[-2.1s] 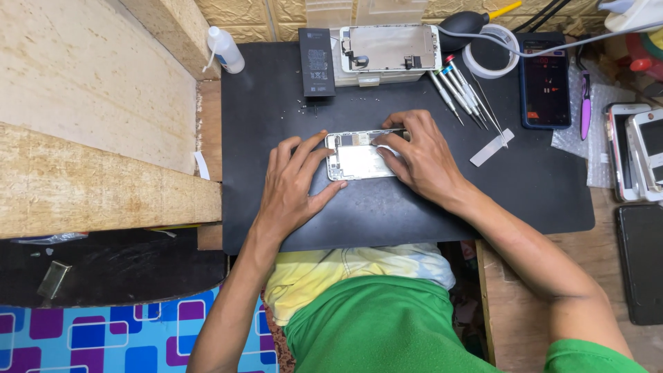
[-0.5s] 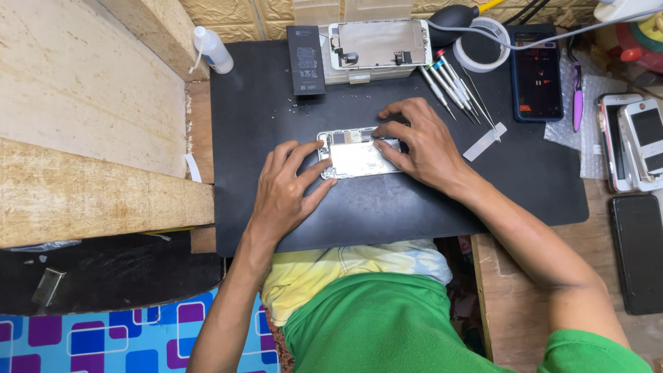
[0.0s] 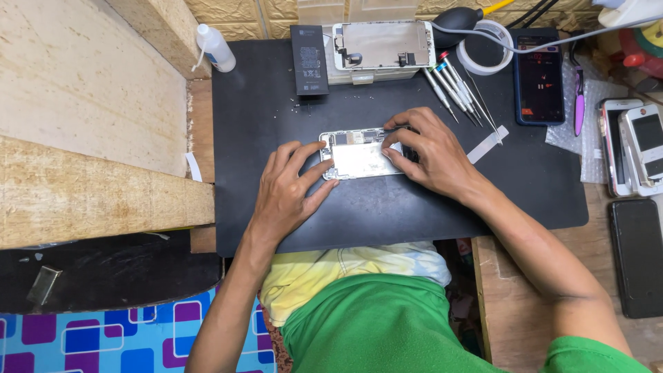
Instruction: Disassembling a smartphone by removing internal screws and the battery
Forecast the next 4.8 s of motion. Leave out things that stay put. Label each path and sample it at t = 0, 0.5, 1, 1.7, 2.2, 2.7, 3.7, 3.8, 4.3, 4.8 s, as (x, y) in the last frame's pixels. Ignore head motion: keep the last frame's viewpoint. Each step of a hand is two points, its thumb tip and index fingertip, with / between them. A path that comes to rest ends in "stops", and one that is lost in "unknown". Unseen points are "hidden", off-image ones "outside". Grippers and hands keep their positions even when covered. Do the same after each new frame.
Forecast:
left hand: (335, 178)/(331, 164) (335, 179)/(332, 165) (335, 179)/(336, 166) (378, 174)/(369, 141) (381, 179)/(368, 146) (370, 173)/(353, 129) (344, 179)/(334, 132) (343, 186)/(332, 129) (336, 187)/(330, 129) (338, 189)/(330, 132)
right hand: (386, 151)/(387, 147) (381, 148)/(385, 135) stops

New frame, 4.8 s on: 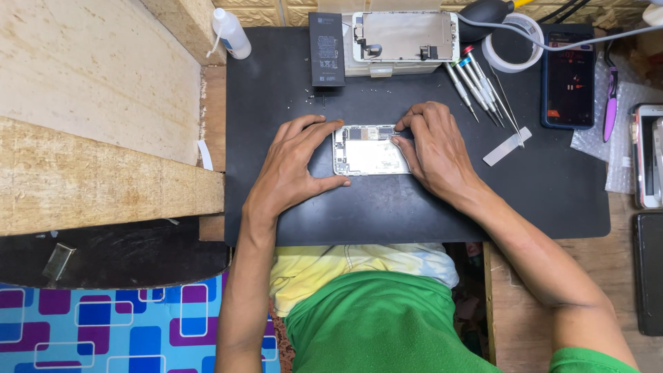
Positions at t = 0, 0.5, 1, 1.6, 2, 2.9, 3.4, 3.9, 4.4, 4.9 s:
green-capped precision screwdriver: (479, 83) (479, 83) (479, 83) (479, 72) (391, 137) (345, 147) (335, 155) (336, 157) (340, 153) (340, 154)
right hand: (396, 138)/(401, 129) (453, 104)/(456, 96) (478, 93)/(480, 87) (482, 84)/(494, 81) (389, 144)/(407, 103) (351, 160)/(358, 123) (344, 168)/(345, 138) (349, 166)/(353, 135) (351, 164)/(355, 131) (350, 168)/(353, 137)

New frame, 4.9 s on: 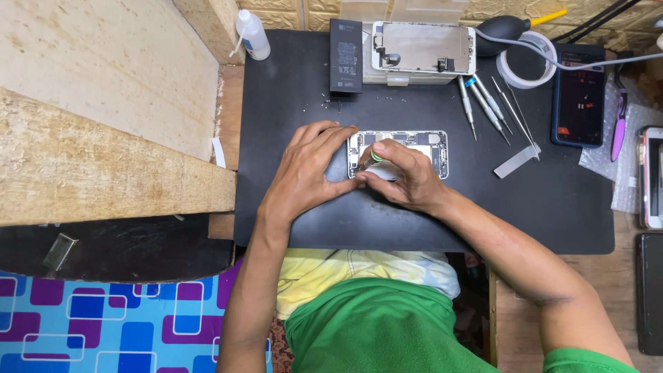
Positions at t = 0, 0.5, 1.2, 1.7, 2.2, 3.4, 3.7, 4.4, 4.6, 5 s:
green-capped precision screwdriver: (371, 161) (370, 162) (378, 158) (376, 156) (375, 155) (400, 129) (401, 129) (404, 129) (405, 129) (490, 99)
left hand: (357, 186)/(356, 133) (360, 187)/(356, 134) (359, 185)/(357, 133) (357, 186)/(356, 132) (356, 186)/(356, 133) (357, 162)/(356, 160) (300, 115)/(298, 116) (307, 110)/(308, 112) (300, 111)/(305, 107) (335, 126)/(339, 118)
right hand: (364, 174)/(372, 144) (360, 177)/(372, 144) (365, 174)/(383, 139) (366, 170)/(383, 133) (364, 169)/(383, 129) (381, 143)/(433, 93) (382, 144)/(434, 93) (381, 145)/(429, 94) (381, 145)/(432, 94) (450, 96)/(517, 51)

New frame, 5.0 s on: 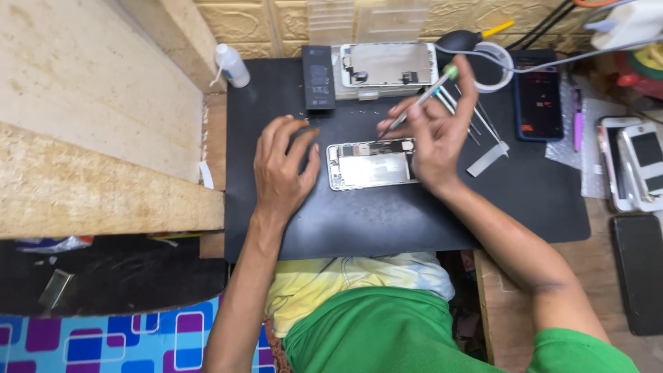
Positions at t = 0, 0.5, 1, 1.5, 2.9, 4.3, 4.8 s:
green-capped precision screwdriver: (417, 103) (467, 96) (461, 103) stops
left hand: (311, 142)/(314, 134) (334, 156)/(335, 147) (325, 154)/(331, 148) (320, 154)/(326, 149) (345, 178)/(345, 152) (381, 194)/(372, 162) (379, 193)/(372, 161)
right hand: (410, 105)/(461, 62) (467, 102)/(469, 95) (463, 106)/(464, 99) (357, 186)/(354, 181) (385, 158)/(389, 147) stops

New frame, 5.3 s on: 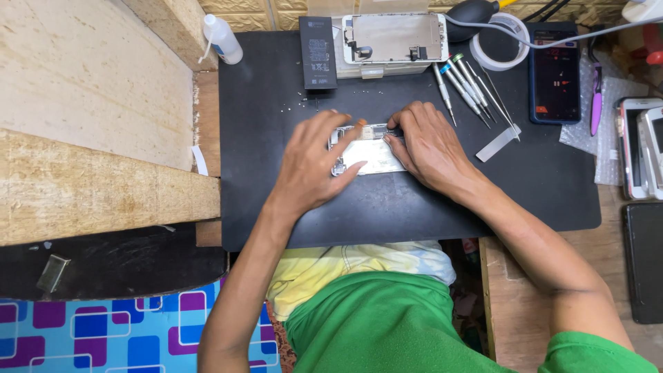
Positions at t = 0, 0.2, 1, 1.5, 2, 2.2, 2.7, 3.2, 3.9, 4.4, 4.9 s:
left hand: (364, 162)/(361, 130) (339, 153)/(339, 134) (338, 151)/(345, 135) (342, 148)/(345, 133) (343, 150)/(346, 137) (343, 151)/(346, 133) (327, 155)/(333, 149) (334, 159)/(341, 156) (345, 164)/(346, 164) (343, 163)/(346, 159) (342, 162)/(345, 158)

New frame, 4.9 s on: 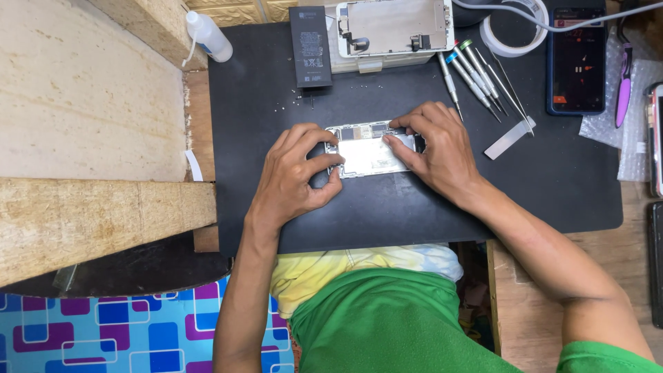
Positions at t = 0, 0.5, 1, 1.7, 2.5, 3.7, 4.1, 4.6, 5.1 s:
right hand: (387, 140)/(393, 128) (390, 137)/(396, 127) (395, 138)/(397, 133) (401, 126)/(404, 122) (386, 134)/(396, 123) stops

